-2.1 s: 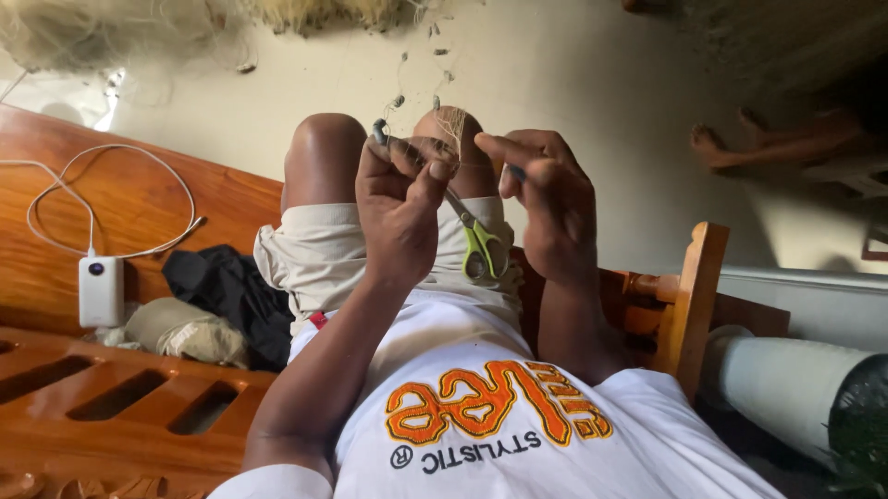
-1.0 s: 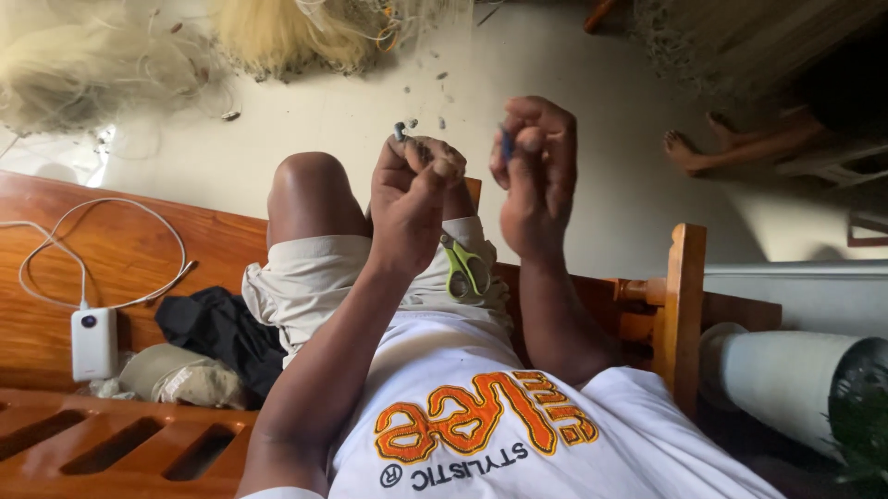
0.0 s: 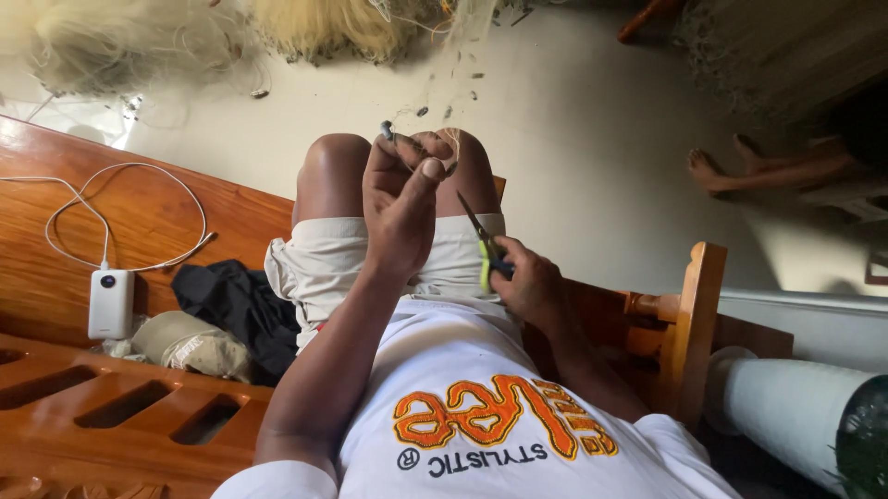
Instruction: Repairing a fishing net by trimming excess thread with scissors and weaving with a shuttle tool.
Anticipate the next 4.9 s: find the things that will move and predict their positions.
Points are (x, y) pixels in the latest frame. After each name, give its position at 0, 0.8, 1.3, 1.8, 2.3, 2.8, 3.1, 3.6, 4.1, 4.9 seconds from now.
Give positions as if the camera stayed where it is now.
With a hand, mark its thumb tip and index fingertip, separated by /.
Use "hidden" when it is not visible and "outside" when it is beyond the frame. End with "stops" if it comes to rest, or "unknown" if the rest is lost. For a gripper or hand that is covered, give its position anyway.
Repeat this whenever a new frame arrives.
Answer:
green-handled scissors: (486, 244) (514, 176) (511, 179) (529, 172) (521, 172) (521, 172) (519, 186) (467, 257) (464, 188) (468, 276)
blue netting shuttle: (505, 269) (552, 213) (552, 216) (560, 209) (554, 214) (554, 214) (552, 221) (491, 266) (495, 208) (493, 281)
fishing net with sinkers: (438, 143) (447, 142) (445, 145) (446, 145) (451, 141) (450, 141) (448, 143) (417, 143) (331, 77) (153, 2)
left hand: (434, 162)/(417, 159) (452, 168)/(426, 175) (448, 173)/(423, 177) (433, 171)/(406, 170) (454, 175)/(426, 176) (453, 181)/(427, 189) (429, 159)/(414, 165) (376, 132)/(386, 142) (278, 58)/(289, 65) outside
right hand: (494, 273)/(497, 240) (521, 199)/(536, 157) (522, 198)/(531, 162) (522, 198)/(545, 155) (530, 195)/(544, 158) (529, 192)/(544, 160) (529, 210)/(537, 175) (482, 275)/(480, 254) (494, 219)/(483, 198) (498, 289)/(485, 279)

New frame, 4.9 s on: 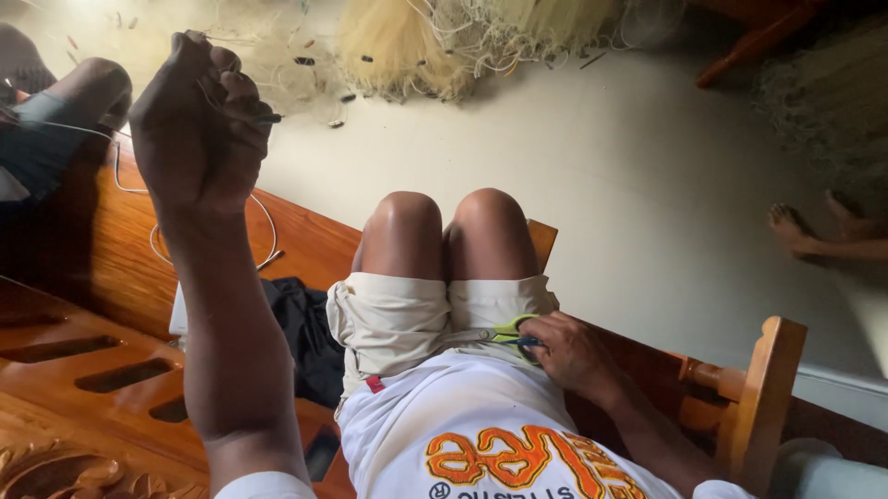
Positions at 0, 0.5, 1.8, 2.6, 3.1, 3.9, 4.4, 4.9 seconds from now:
blue netting shuttle: (530, 341) (553, 304) (629, 251) (721, 260) (739, 266) (566, 282) (578, 244) (562, 235)
fishing net with sinkers: (257, 100) (238, 106) (448, 205) (467, 234) (464, 235) (471, 234) (448, 194) (486, 216)
left hand: (192, 38)/(198, 44) (148, 62)/(157, 65) (470, 253)/(450, 235) (488, 272)/(475, 269) (488, 278)/(453, 271) (506, 279)/(472, 258) (411, 213)/(414, 211) (489, 233)/(468, 234)
right hand: (534, 350)/(522, 338) (536, 306)/(548, 293) (653, 251)/(657, 250) (696, 250)/(683, 253) (726, 253)/(707, 264) (516, 270)/(517, 261) (528, 234)/(529, 234) (529, 228)/(526, 230)

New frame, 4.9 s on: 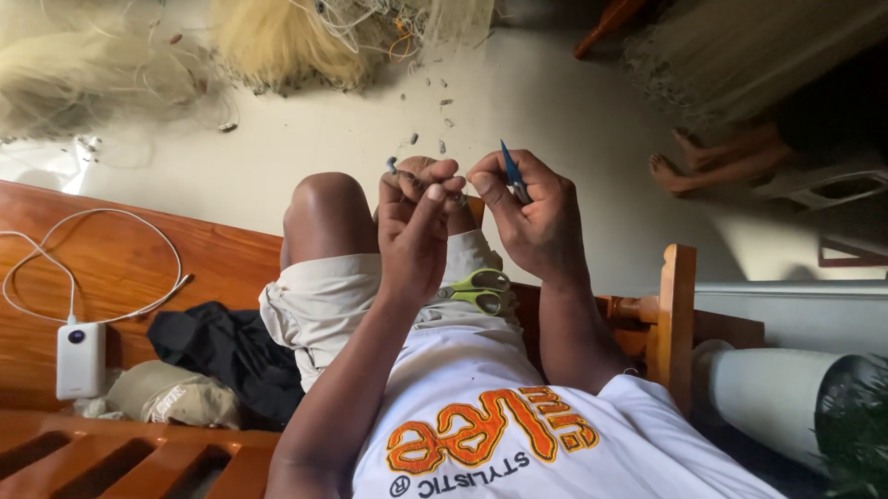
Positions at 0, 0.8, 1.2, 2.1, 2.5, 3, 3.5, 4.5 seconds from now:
blue netting shuttle: (513, 172) (503, 180) (502, 183) (474, 192) (446, 179) (431, 202) (460, 300) (518, 157)
fishing net with sinkers: (433, 169) (429, 171) (431, 173) (418, 172) (416, 173) (414, 162) (428, 161) (438, 173)
left hand: (436, 189)/(415, 194) (442, 195)/(401, 203) (444, 206)/(397, 209) (427, 199)/(376, 215) (422, 196)/(371, 217) (454, 196)/(398, 206) (459, 195)/(418, 204) (444, 193)/(393, 202)
right hand: (480, 171)/(476, 174) (462, 185)/(460, 189) (459, 191)/(456, 195) (492, 178)/(453, 152) (453, 163)/(465, 161) (449, 201)/(416, 173) (437, 368)/(431, 364) (522, 176)/(497, 135)

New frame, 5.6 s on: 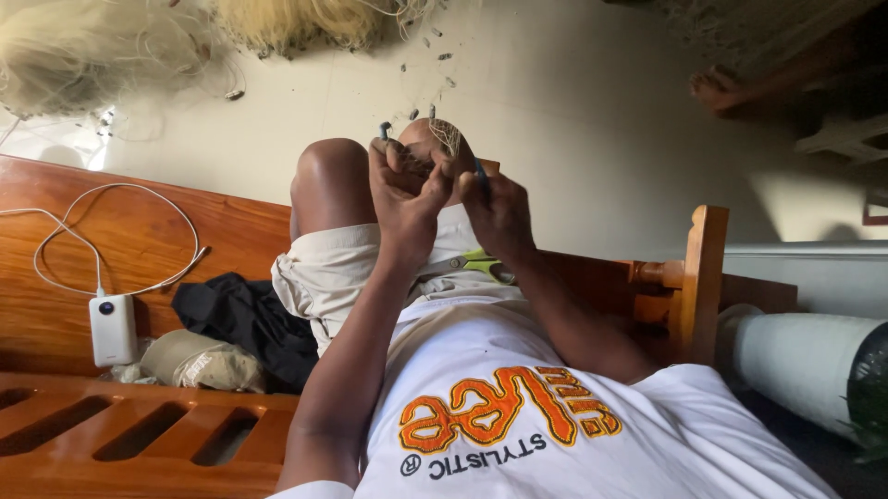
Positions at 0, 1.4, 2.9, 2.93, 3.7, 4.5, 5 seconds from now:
blue netting shuttle: (481, 177) (564, 213) (533, 254) (529, 254) (488, 265) (466, 154) (458, 130)
fishing net with sinkers: (440, 139) (427, 138) (436, 143) (435, 143) (413, 143) (420, 145) (424, 146)
left hand: (448, 165)/(399, 168) (440, 159)/(403, 113) (400, 159)/(408, 167) (396, 159)/(405, 168) (436, 173)/(399, 183) (414, 142)/(434, 150) (408, 141)/(392, 185)
right hand: (468, 172)/(472, 203) (539, 202)/(529, 226) (499, 250)/(503, 261) (497, 250)/(501, 260) (461, 282)/(458, 262) (491, 152)/(475, 139) (473, 123)/(469, 129)

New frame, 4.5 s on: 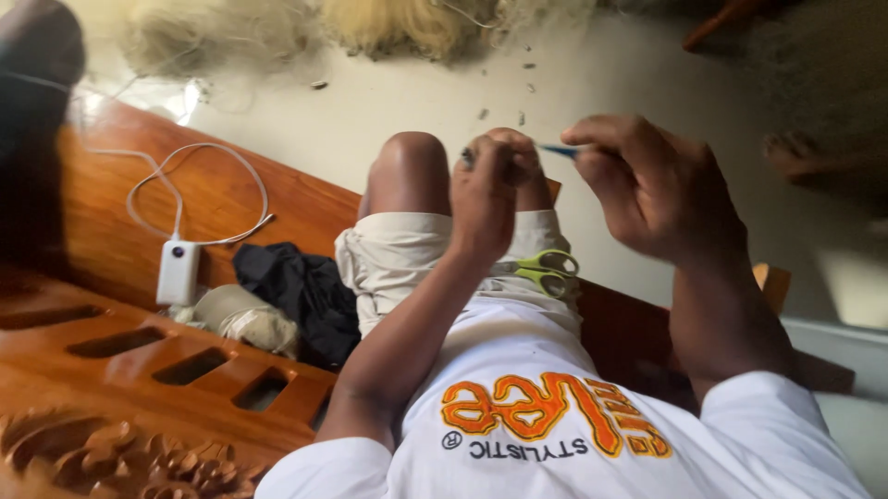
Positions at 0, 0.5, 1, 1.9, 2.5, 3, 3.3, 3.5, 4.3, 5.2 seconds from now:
blue netting shuttle: (563, 150) (551, 132) (541, 143) (546, 140) (668, 146) (550, 270) (560, 263) (538, 258) (534, 165) (795, 113)
fishing net with sinkers: (511, 141) (518, 140) (522, 141) (519, 136) (529, 132) (521, 128) (519, 131) (517, 131) (518, 143) (532, 136)
left hand: (505, 138)/(522, 148) (505, 134)/(482, 171) (503, 142)/(485, 164) (532, 156)/(498, 177) (517, 141)/(490, 162) (536, 138)/(502, 159) (534, 139)/(499, 163) (539, 177)/(509, 155) (492, 152)/(481, 179) (517, 144)/(533, 151)
right hand: (587, 151)/(574, 137) (566, 128)/(562, 132) (559, 138)/(549, 138) (546, 141)/(542, 130) (643, 157)/(652, 135) (524, 268)/(517, 262) (528, 250)/(516, 244) (514, 275)/(507, 241) (552, 168)/(547, 160) (790, 126)/(784, 114)

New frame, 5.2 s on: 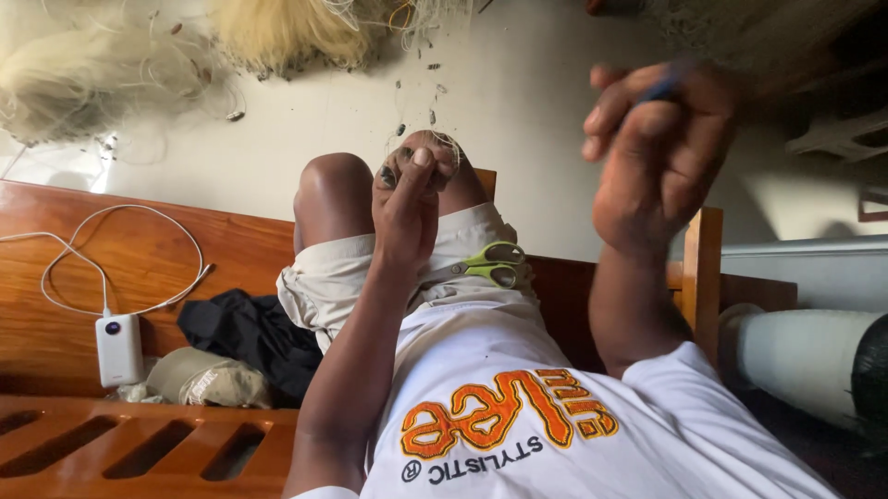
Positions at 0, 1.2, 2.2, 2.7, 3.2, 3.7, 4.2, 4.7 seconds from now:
blue netting shuttle: (659, 87) (493, 294) (469, 166) (461, 163) (416, 376) (450, 242) (482, 117) (445, 236)
fishing net with sinkers: (436, 144) (435, 157) (444, 150) (439, 145) (442, 149) (418, 151) (421, 158) (431, 152)
left hand: (423, 155)/(441, 159) (443, 186)/(428, 205) (425, 177)/(413, 191) (439, 171)/(429, 177) (392, 159)/(418, 173) (432, 180)/(402, 171) (438, 190)/(410, 179) (425, 189)/(398, 184)
right hand: (657, 100)/(650, 89) (475, 298)/(455, 288) (484, 161)/(480, 151) (469, 172)/(464, 126) (421, 352)/(418, 338) (534, 232)/(518, 232) (499, 127)/(444, 137) (459, 234)/(440, 224)

